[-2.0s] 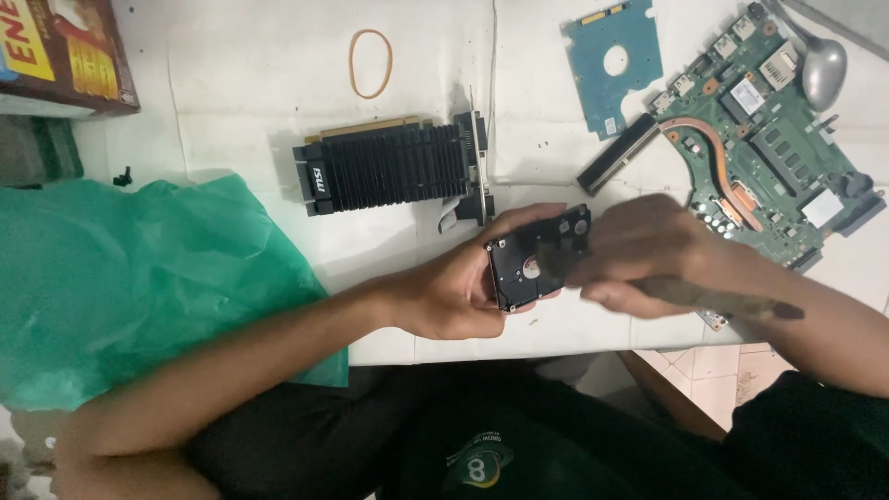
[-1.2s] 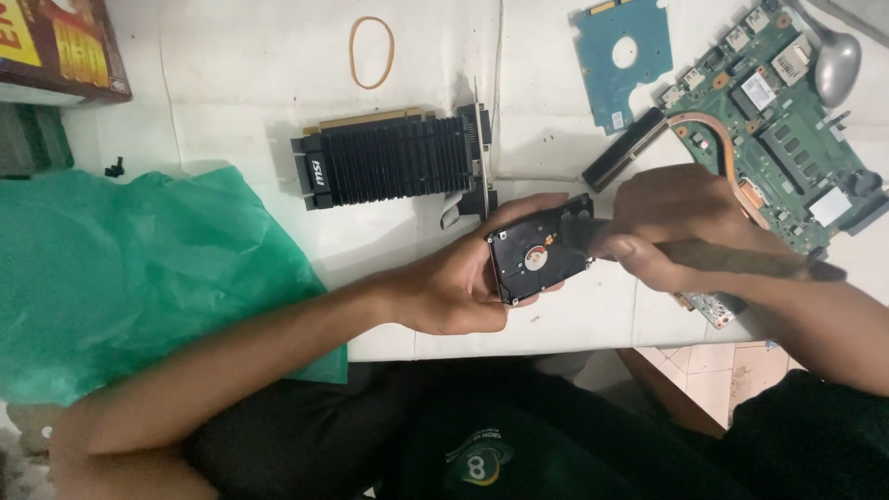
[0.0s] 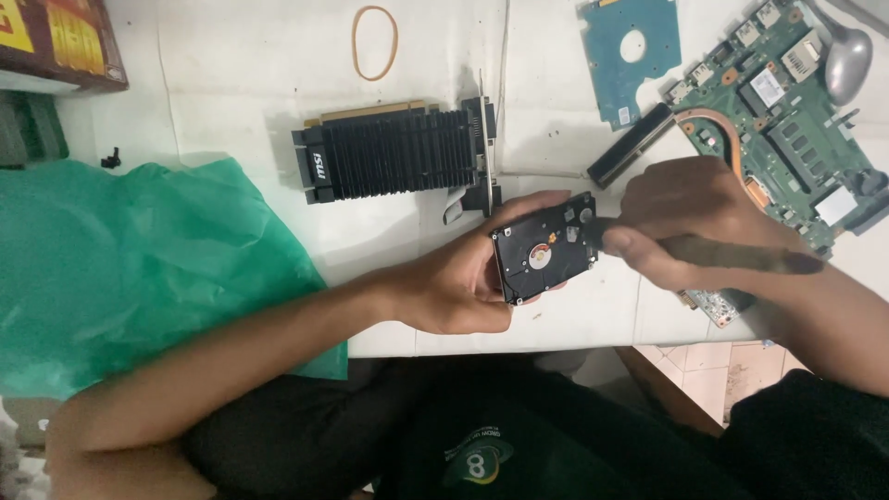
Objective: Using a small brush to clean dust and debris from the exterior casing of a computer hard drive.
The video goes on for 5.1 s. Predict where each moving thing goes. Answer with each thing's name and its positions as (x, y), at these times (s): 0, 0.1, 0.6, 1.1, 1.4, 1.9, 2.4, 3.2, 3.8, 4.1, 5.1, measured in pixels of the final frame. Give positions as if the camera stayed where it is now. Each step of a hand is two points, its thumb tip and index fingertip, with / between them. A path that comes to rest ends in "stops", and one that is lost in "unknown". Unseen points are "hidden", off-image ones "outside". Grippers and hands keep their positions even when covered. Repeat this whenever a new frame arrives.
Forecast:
small wooden-handled brush: (702, 251) (683, 277) (692, 260) (694, 273) (696, 261) (683, 278) (692, 263) (702, 245) (696, 266) (698, 249) (686, 271)
right hand: (615, 233)/(669, 256) (594, 275)/(636, 289) (609, 260)/(655, 276) (613, 259)/(645, 274) (610, 263)/(659, 274) (598, 276)/(636, 288) (608, 268)/(651, 280) (617, 225)/(649, 249) (607, 252)/(638, 268) (613, 227)/(660, 249) (600, 260)/(643, 280)

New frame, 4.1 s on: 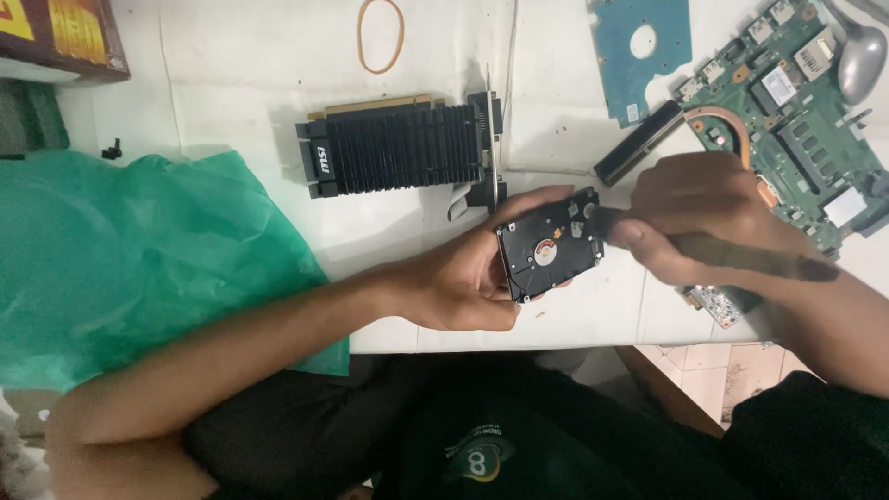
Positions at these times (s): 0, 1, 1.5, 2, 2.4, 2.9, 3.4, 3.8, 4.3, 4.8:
small wooden-handled brush: (710, 250) (697, 272) (711, 263) (692, 278) (710, 254) (699, 272) (683, 285) (699, 266) (690, 279) (706, 258)
right hand: (623, 226)/(669, 249) (609, 259)/(652, 280) (621, 243)/(669, 261) (609, 283)/(642, 291) (624, 231)/(665, 251) (609, 268)/(654, 281) (598, 280)/(620, 292) (612, 265)/(661, 279) (606, 285)/(640, 300) (621, 238)/(645, 256)

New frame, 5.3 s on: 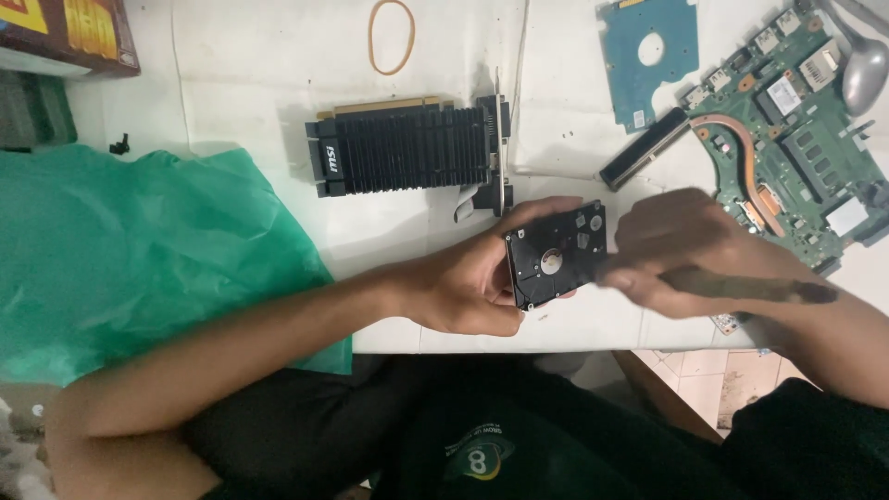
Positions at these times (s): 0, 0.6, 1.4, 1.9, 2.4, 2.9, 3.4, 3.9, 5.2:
small wooden-handled brush: (704, 283) (703, 285) (701, 291) (713, 260) (688, 294) (692, 283) (710, 256) (697, 264) (711, 256)
right hand: (617, 280)/(630, 295) (615, 280)/(616, 296) (615, 289)/(615, 304) (629, 240)/(613, 254) (606, 293)/(640, 308) (611, 284)/(647, 298) (627, 237)/(673, 264) (617, 262)/(670, 277) (623, 245)/(666, 269)

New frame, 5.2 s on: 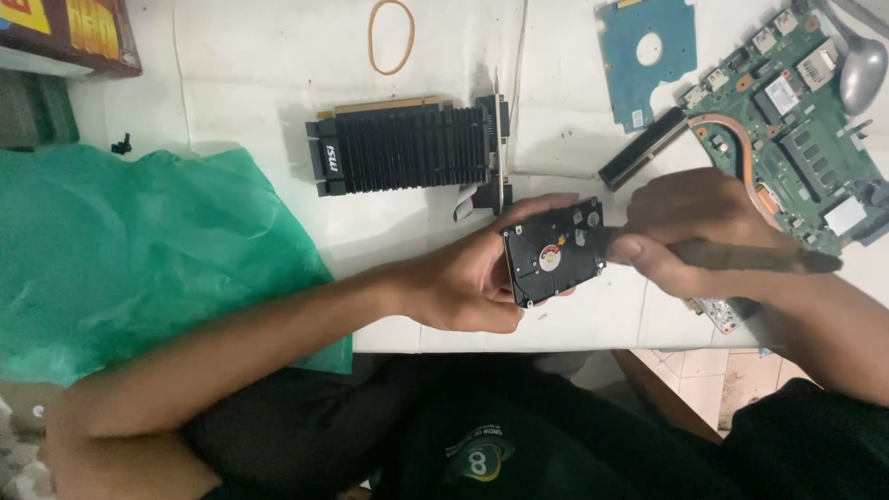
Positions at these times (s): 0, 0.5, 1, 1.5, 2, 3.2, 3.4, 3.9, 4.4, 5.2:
small wooden-handled brush: (711, 256) (682, 285) (692, 280) (708, 265) (682, 294) (694, 284) (700, 276) (698, 281) (687, 289) (705, 272)
right hand: (623, 244)/(667, 269) (602, 285)/(639, 300) (612, 281)/(661, 297) (620, 258)/(667, 277) (598, 298)/(622, 307) (609, 285)/(632, 298) (611, 274)/(612, 281) (612, 284)/(647, 298) (601, 289)/(632, 299) (621, 275)/(614, 292)

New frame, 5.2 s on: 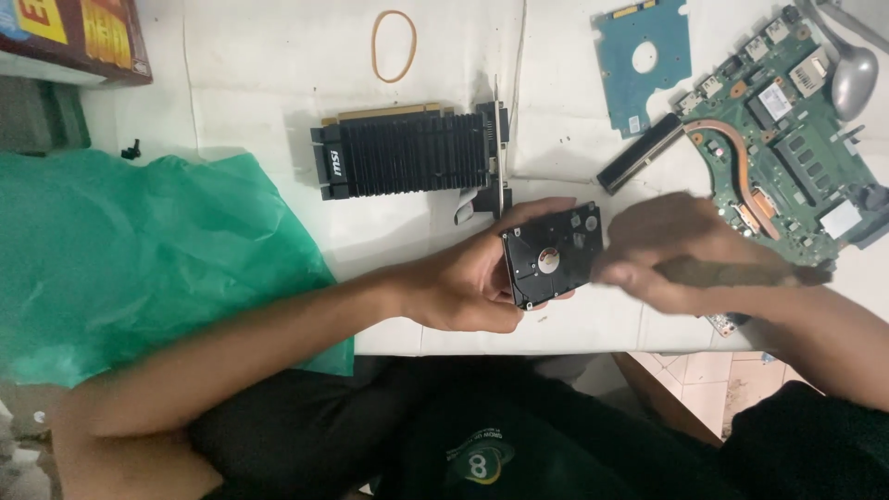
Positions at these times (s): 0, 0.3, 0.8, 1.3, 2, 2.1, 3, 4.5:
small wooden-handled brush: (699, 272) (704, 267) (709, 245) (703, 272) (689, 267) (692, 282) stops
right hand: (617, 276)/(611, 293) (620, 264)/(598, 272) (625, 234)/(609, 258) (619, 277)/(614, 292) (615, 273)/(589, 276) (607, 295)/(592, 305) (602, 291)/(605, 298) (612, 290)/(625, 303)

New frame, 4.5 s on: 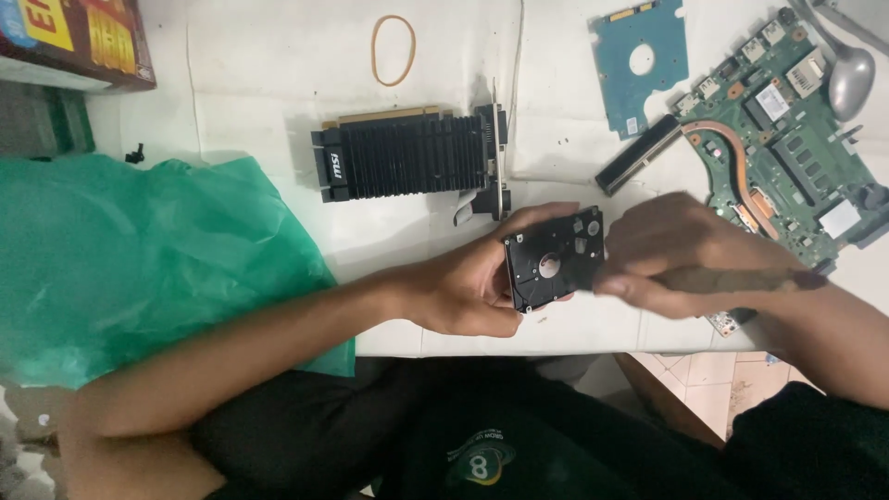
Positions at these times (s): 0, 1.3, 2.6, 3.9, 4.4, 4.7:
right hand: (610, 290)/(624, 303) (611, 278)/(596, 288) (606, 285)/(588, 290) (607, 283)/(584, 277) (606, 287)/(587, 291) (603, 301)/(585, 304)

